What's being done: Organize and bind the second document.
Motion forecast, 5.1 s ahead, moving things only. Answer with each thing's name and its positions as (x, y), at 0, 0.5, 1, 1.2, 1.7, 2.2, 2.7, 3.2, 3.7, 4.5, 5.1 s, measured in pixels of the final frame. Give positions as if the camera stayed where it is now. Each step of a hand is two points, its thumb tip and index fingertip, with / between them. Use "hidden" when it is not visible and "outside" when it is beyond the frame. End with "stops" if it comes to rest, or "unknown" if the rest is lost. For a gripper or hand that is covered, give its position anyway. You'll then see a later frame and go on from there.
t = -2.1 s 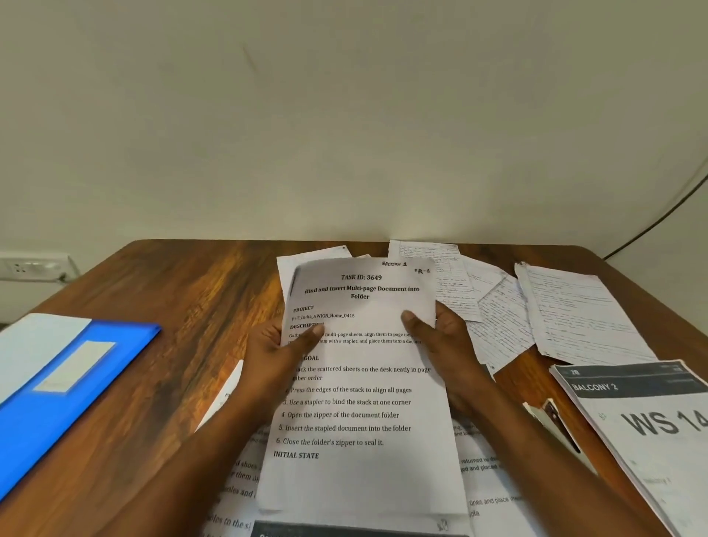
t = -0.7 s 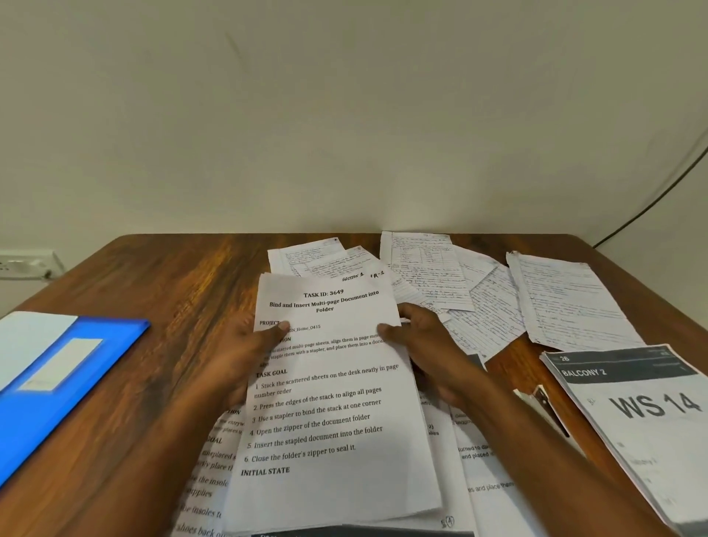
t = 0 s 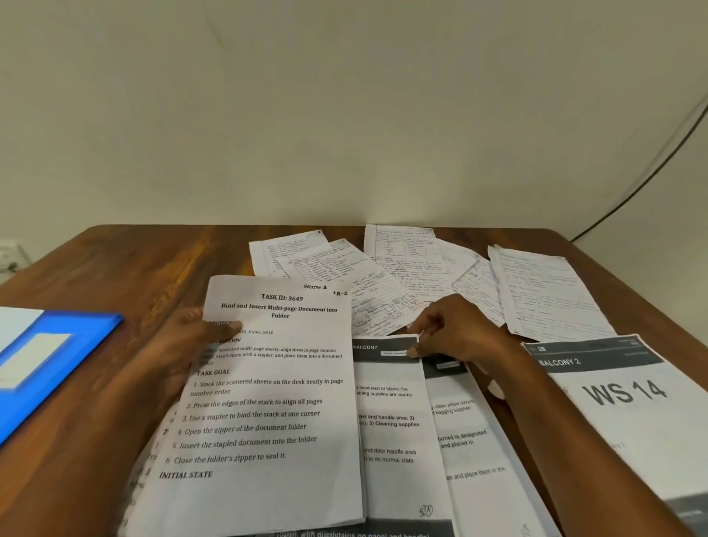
stack of printed pages headed Task ID 3649: (269, 401) (268, 400) (276, 403) (287, 401) (298, 402) (300, 401) (309, 404) (321, 396) (338, 392) (336, 360) (331, 376)
dark-banded sheet 2747 Entrance/Balcony: (393, 443) (396, 419) (406, 413) (408, 395) (415, 380) (413, 385) (417, 407) (429, 421) hidden hidden hidden
left hand: (242, 330)/(247, 328) (242, 332)/(251, 322) (249, 332)/(258, 321) (255, 332)/(264, 321) (268, 333)/(281, 317) (271, 334)/(287, 318) (278, 337)/(291, 319) (294, 337)/(298, 322) (294, 329)/(258, 276) (305, 350)/(313, 327) (293, 328)/(302, 319)
right hand: (407, 358)/(411, 337) (411, 316)/(417, 312) (406, 342)/(411, 334) (411, 318)/(419, 326) (417, 297)/(420, 313) (410, 300)/(410, 314) (389, 310)/(378, 314) (397, 290)/(376, 294) (380, 312)/(374, 294) (382, 306)/(380, 290) (372, 317)/(369, 299)

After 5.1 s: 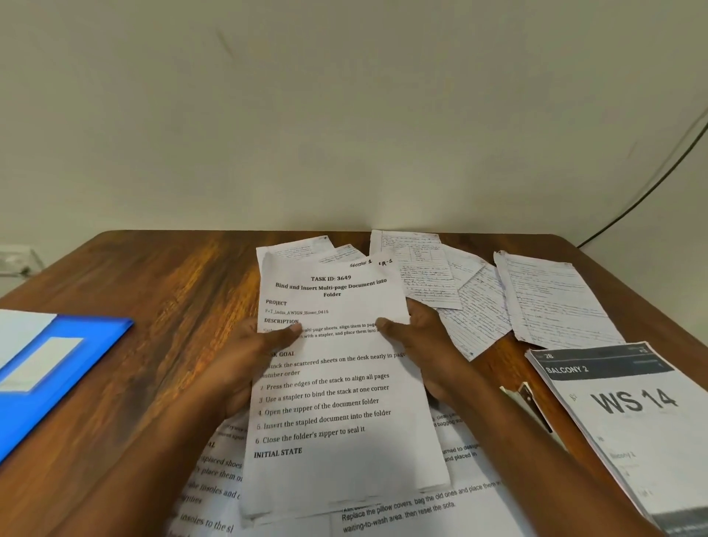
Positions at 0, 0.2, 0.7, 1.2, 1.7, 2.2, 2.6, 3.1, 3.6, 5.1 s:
stack of printed pages headed Task ID 3649: (337, 382) (324, 385) (313, 401) (304, 401) (298, 399) (298, 394) (300, 389) (305, 392) (320, 392) (346, 390)
dark-banded sheet 2659 Living Room: (465, 476) (465, 476) (465, 476) (455, 471) (442, 424) (441, 395) (446, 349) (433, 349) (434, 376) hidden
left hand: (301, 334)/(309, 325) (293, 338)/(301, 328) (288, 341)/(294, 328) (280, 343)/(286, 334) (273, 341)/(281, 332) (273, 341)/(280, 332) (272, 338)/(279, 329) (278, 337)/(287, 328) (289, 341)/(300, 323) (306, 340)/(307, 314)
right hand: (378, 323)/(375, 305) (379, 321)/(377, 311) (400, 320)/(400, 318) (445, 345)/(451, 341) (446, 317)/(458, 325) (442, 334)/(441, 323) (468, 281)/(463, 287) (454, 277)/(444, 278) (408, 285)/(390, 293) (373, 326)/(369, 318)

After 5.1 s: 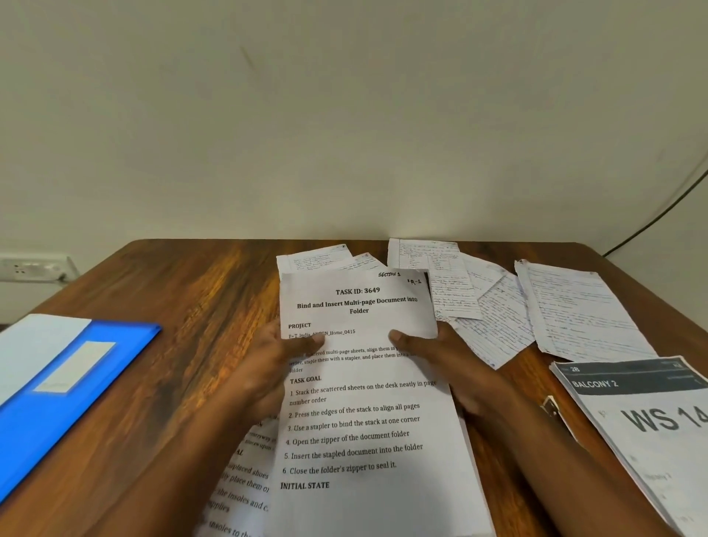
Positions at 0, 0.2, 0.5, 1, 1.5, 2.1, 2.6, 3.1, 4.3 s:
stack of printed pages headed Task ID 3649: (365, 399) (370, 394) (372, 370) (365, 364) (366, 378) (340, 379) (291, 376) stops
white blinkit sheet with QR code: (469, 454) (469, 454) (469, 454) (469, 454) (469, 454) (469, 454) (423, 509) (422, 461) (429, 393)
left hand: (327, 348)/(327, 323) (340, 367)/(346, 339) (339, 366)/(343, 343) (335, 358)/(336, 339) (319, 340)/(324, 326) (309, 341)/(314, 326) (274, 338)/(273, 325) (266, 342)/(270, 328) (273, 338)/(274, 317)
right hand: (392, 335)/(389, 327) (397, 325)/(397, 317) (403, 321)/(403, 307) (395, 330)/(393, 319) (395, 332)/(390, 320) (421, 313)/(409, 319) (428, 415)/(427, 384) (416, 347)/(428, 332) (454, 310)/(453, 305)

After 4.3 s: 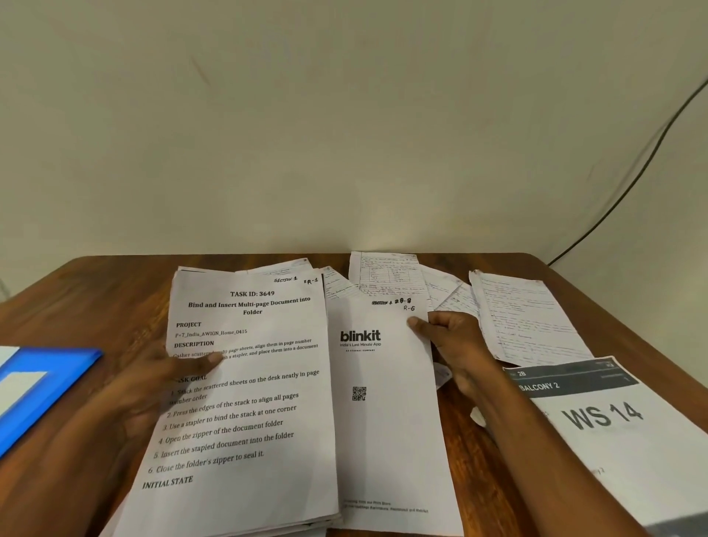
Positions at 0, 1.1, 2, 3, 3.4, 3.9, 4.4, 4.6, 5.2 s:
stack of printed pages headed Task ID 3649: (241, 393) (297, 410) (306, 408) (250, 312) (151, 315) (134, 350) (167, 382) (165, 381) (170, 384)
white blinkit sheet with QR code: (371, 410) (390, 447) (386, 459) hidden hidden hidden hidden hidden hidden
printed sheet Task ID 2723 Shoe Rack Organization: (162, 536) (162, 536) (162, 536) (162, 536) (183, 536) (205, 459) (240, 462) (255, 459) (280, 450)
left hand: (224, 359)/(226, 336) (290, 378)/(283, 352) (277, 370)/(281, 354) (201, 312)/(200, 300) (93, 310)/(93, 303) (98, 334)/(97, 335) (140, 351)/(136, 351) (140, 356)/(144, 353) (149, 354)/(150, 354)
right hand: (410, 322)/(409, 317) (385, 304)/(370, 315) (370, 307)/(359, 313) (358, 313)/(338, 330) (250, 478)/(252, 404) (291, 379)/(294, 345) (339, 395)/(373, 347) (346, 396)/(374, 352) (372, 385)/(378, 367)

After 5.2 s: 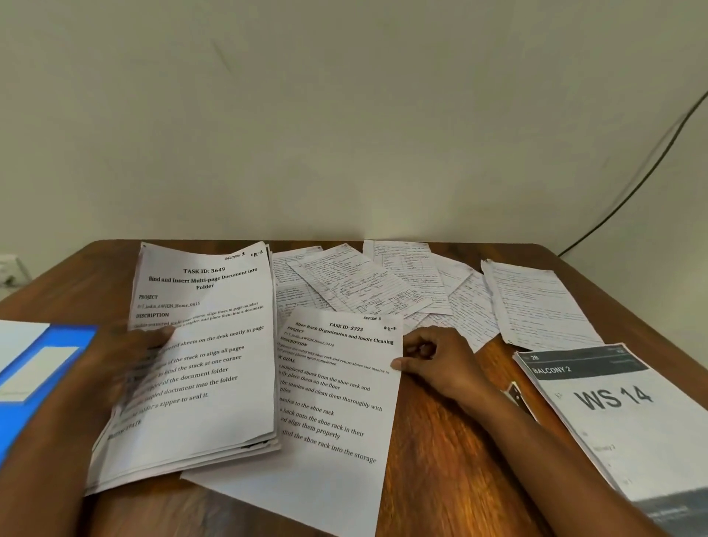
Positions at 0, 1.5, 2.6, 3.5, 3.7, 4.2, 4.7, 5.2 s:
stack of printed pages headed Task ID 3649: (197, 360) (210, 362) (219, 366) (324, 374) (335, 375) (347, 378) (360, 374) (369, 372)
printed sheet Task ID 2723 Shoe Rack Organization: (319, 415) (345, 412) (344, 418) (423, 394) (426, 410) hidden hidden hidden
left hand: (176, 331)/(177, 331) (191, 334)/(195, 330) (202, 335)/(205, 332) (299, 337)/(303, 333) (304, 334)/(311, 334) (314, 338)/(304, 321) (318, 345)/(317, 328) (339, 350)/(332, 328)
right hand: (391, 365)/(396, 348) (417, 325)/(412, 332) (394, 347)/(394, 327) (424, 305)/(415, 304) (417, 310)/(403, 307) (400, 319)/(409, 308) (412, 316)/(418, 298) (416, 309)/(420, 294)

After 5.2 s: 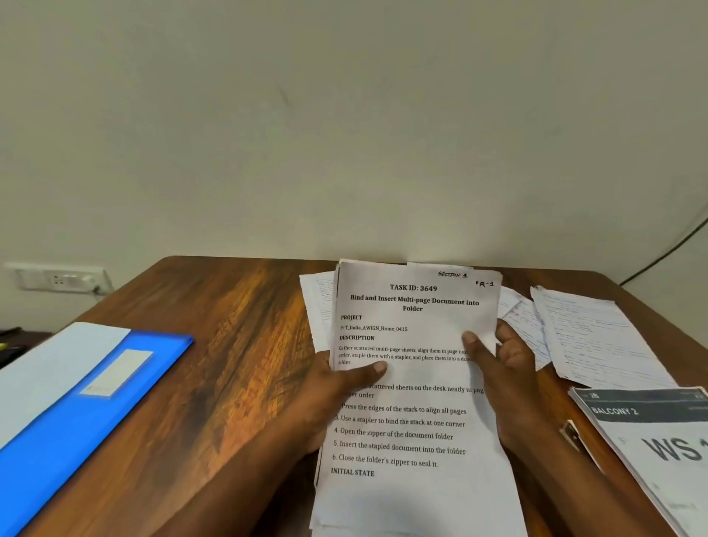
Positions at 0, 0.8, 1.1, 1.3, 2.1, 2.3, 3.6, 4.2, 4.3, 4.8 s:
stack of printed pages headed Task ID 3649: (415, 396) (437, 350) (433, 342) (428, 328) (414, 325) (426, 331) (421, 372) (414, 413) (414, 421) (411, 434)
left hand: (385, 372)/(378, 350) (393, 343)/(386, 327) (388, 347)/(382, 332) (387, 358)/(383, 343) (373, 361)/(365, 345) (377, 351)/(366, 334) (384, 375)/(376, 353) (360, 330)/(378, 347) (342, 323)/(379, 342) (363, 338)/(348, 308)
right hand: (463, 336)/(467, 321) (472, 334)/(492, 321) (467, 339)/(481, 326) (455, 343)/(464, 332) (452, 340)/(459, 325) (466, 315)/(479, 303) (470, 265)/(480, 243) (442, 323)/(448, 307) (437, 327)/(443, 311) (428, 340)/(432, 323)

